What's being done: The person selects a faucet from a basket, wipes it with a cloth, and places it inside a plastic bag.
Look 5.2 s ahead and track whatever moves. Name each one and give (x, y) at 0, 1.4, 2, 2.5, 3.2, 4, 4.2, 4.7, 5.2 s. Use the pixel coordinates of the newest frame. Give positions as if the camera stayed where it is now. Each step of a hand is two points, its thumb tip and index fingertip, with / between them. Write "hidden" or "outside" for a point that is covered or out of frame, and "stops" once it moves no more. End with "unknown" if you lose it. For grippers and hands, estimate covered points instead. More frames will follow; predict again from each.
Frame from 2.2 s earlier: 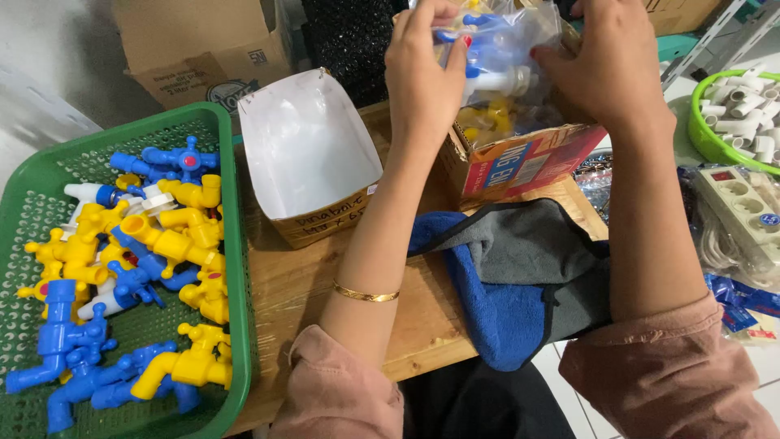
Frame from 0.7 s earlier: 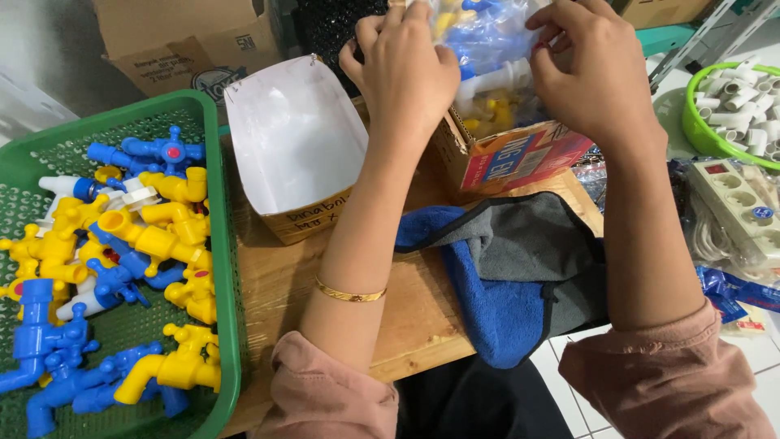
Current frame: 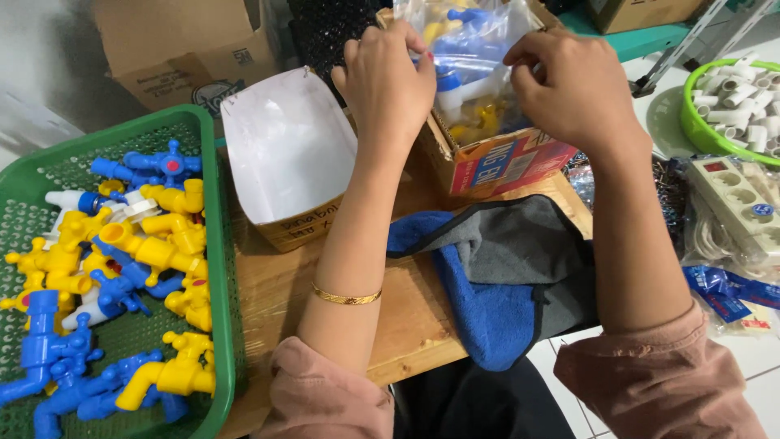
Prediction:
clear plastic bag of faucets: (469, 51) (493, 37) (497, 40) (497, 40) (500, 43) (464, 57) stops
left hand: (422, 54)/(420, 52) (470, 57)/outside (462, 55)/(469, 22) (475, 58)/(485, 29) (478, 41)/outside (263, 266)/(263, 216) (130, 231)/(140, 197) (122, 204)/(142, 172) (141, 227)/(150, 203)
right hand: (524, 70)/(510, 64) (506, 81)/(514, 93) (512, 81)/(510, 91) (524, 75)/(537, 97) (531, 67)/(519, 75) (285, 288)/(253, 246) (231, 293)/(181, 276) (165, 225)/(127, 207) (184, 241)/(162, 217)

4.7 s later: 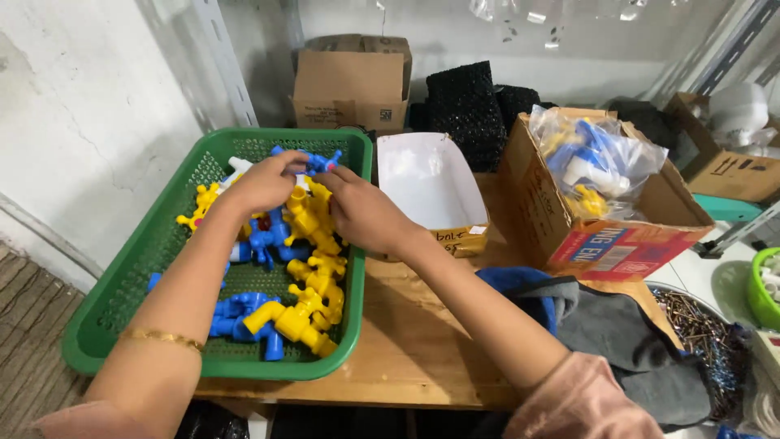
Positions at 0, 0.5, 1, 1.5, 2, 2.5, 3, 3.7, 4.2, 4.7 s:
white faucet with red handle: (299, 191) (289, 196) (290, 201) (286, 186) (412, 192) (480, 294) (421, 321) (412, 325) (414, 326) (440, 279)
white plastic nut: hidden hidden (292, 182) (281, 154) (419, 185) (525, 306) (455, 323) (453, 329) (454, 330) (478, 285)
left hand: (293, 180)/(311, 164) (290, 202)/(299, 188) (294, 176)/(302, 164) (279, 135)/(284, 133) (423, 205)/(426, 162) (437, 350)/(420, 296) (420, 334)/(410, 309) (408, 329)/(407, 308) (411, 335)/(400, 307) (450, 282)/(448, 262)
right hand: (334, 200)/(314, 179) (319, 223)/(310, 200) (330, 211)/(309, 177) (321, 205)/(305, 152) (382, 202)/(393, 166) (513, 308)/(512, 294) (454, 326)/(451, 291) (448, 338)/(444, 316) (453, 329)/(454, 340) (493, 271)/(481, 298)

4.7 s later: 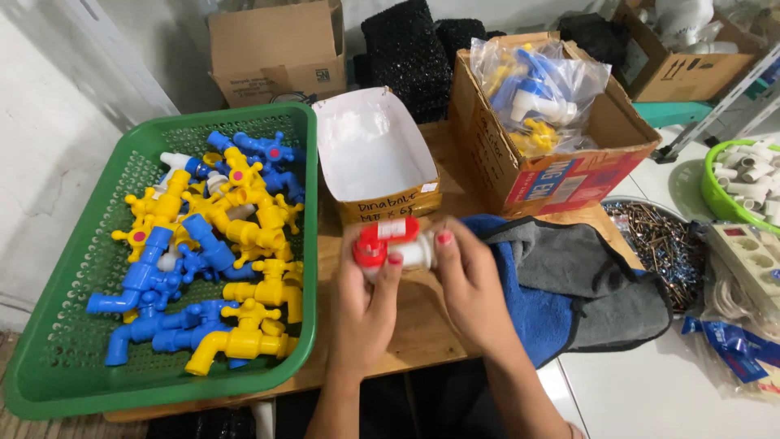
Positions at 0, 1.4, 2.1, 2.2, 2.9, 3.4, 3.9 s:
white faucet with red handle: (390, 251) (377, 209) (375, 218) (372, 216) (375, 217) stops
white plastic nut: (431, 249) (424, 200) (422, 210) (419, 209) (424, 213) (425, 214) (431, 217)
left hand: (396, 255)/(394, 232) (372, 202)/(375, 201) (374, 210)/(370, 198) (372, 217)/(369, 209) (374, 213)/(375, 212) (374, 210)/(371, 209) (379, 207)/(376, 208)
right hand: (440, 233)/(434, 262) (442, 206)/(429, 189) (430, 220)/(421, 201) (434, 216)/(420, 200) (418, 228)/(410, 193) (427, 219)/(403, 200) (426, 222)/(411, 207)

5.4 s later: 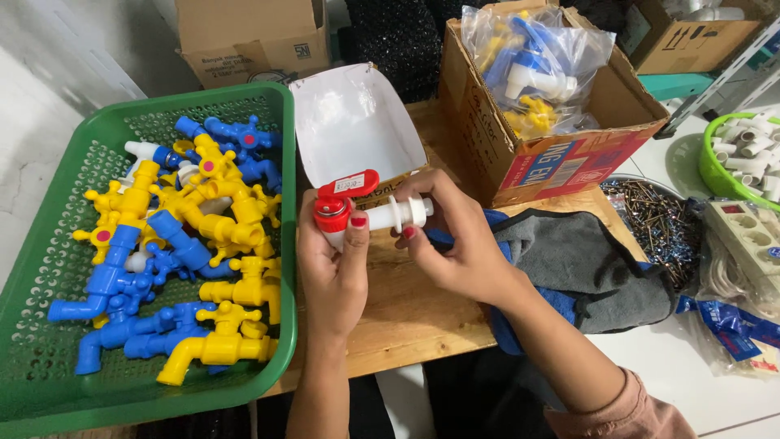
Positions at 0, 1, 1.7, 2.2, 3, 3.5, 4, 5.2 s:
white plastic nut: (417, 211) (420, 208) (420, 208) (422, 204) (426, 204) (427, 204) hidden (361, 240)
right hand: (409, 224)/(401, 200) (408, 219)/(401, 195) (408, 216)/(401, 197) (411, 209)/(400, 197) (411, 213)/(403, 200) (409, 220)/(406, 199) (408, 203)/(392, 189) (402, 217)/(392, 202)

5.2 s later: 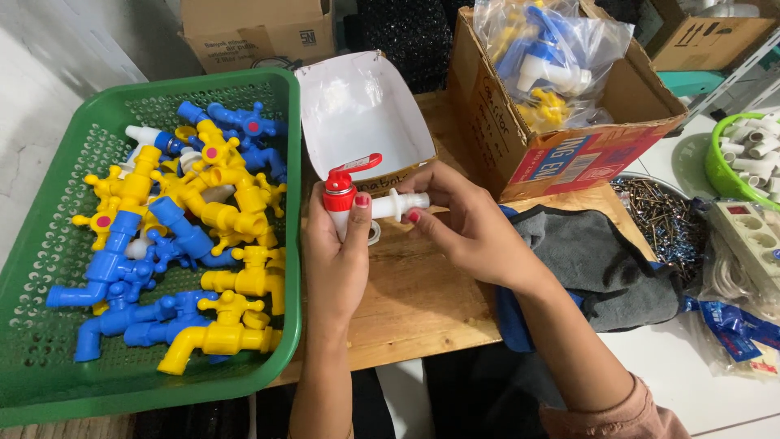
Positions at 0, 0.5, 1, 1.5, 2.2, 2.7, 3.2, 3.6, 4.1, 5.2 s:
white faucet with red handle: (363, 205) (352, 203) (356, 204) (353, 198) (374, 225) (366, 249) (383, 265) (398, 272) (400, 276) (408, 290)
clear ring washer: (400, 204) (395, 200) (399, 201) (428, 213) (422, 233) (417, 248) stops
blue and gray cloth: (576, 267) (576, 267) (576, 267) (576, 267) (576, 267) (576, 267) (588, 280) (578, 280) stops
left hand: (360, 189)/(358, 194) (350, 186)/(352, 195) (351, 189)/(352, 184) (347, 184)/(344, 183) (371, 220)/(367, 209) (356, 252)/(354, 217) (375, 263)/(376, 233) (390, 279)/(394, 253) (398, 288)/(405, 265) (405, 301)/(412, 278)
right hand: (410, 209)/(400, 193) (405, 210)/(402, 206) (401, 213)/(393, 184) (423, 221)/(417, 198) (423, 258)/(415, 231) (473, 250)/(491, 180) (529, 222)/(521, 243) (507, 276)/(464, 249) (448, 304)/(455, 289) (463, 297)/(469, 293)

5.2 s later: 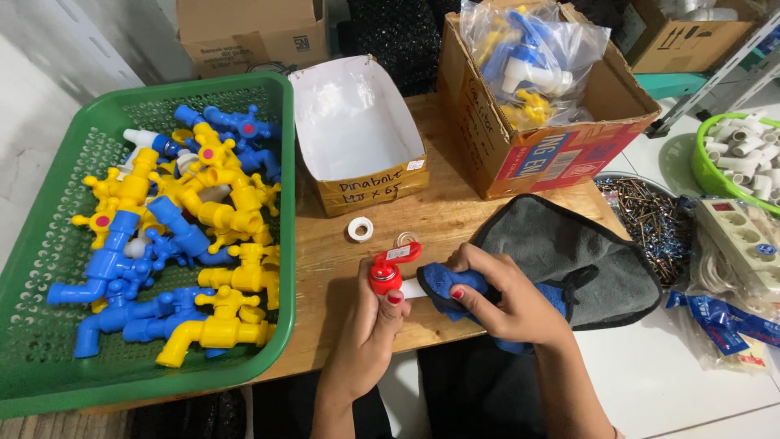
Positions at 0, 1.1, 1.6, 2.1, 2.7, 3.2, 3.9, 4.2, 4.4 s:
white faucet with red handle: (399, 282) (394, 280) (410, 282) (404, 282) (421, 286) (416, 278) (423, 285) (435, 294) (410, 284)
blue and gray cloth: (555, 268) (556, 265) (555, 265) (564, 266) (554, 265) (545, 256) (550, 260) (565, 261) (557, 262)
left hand: (395, 292)/(402, 271) (387, 290)/(394, 258) (401, 295)/(406, 284) (397, 291)/(402, 274) (425, 300)/(419, 280) (421, 295)/(419, 279) (427, 300)/(427, 280) (428, 320)/(420, 294) (419, 321)/(395, 292)
right hand: (451, 287)/(457, 284) (459, 271)/(439, 265) (486, 236)/(490, 261) (477, 283)/(447, 294) (446, 300)/(456, 267) (435, 283)/(452, 300) (450, 278)/(451, 293) (525, 222)/(500, 236) (592, 224)/(566, 231)

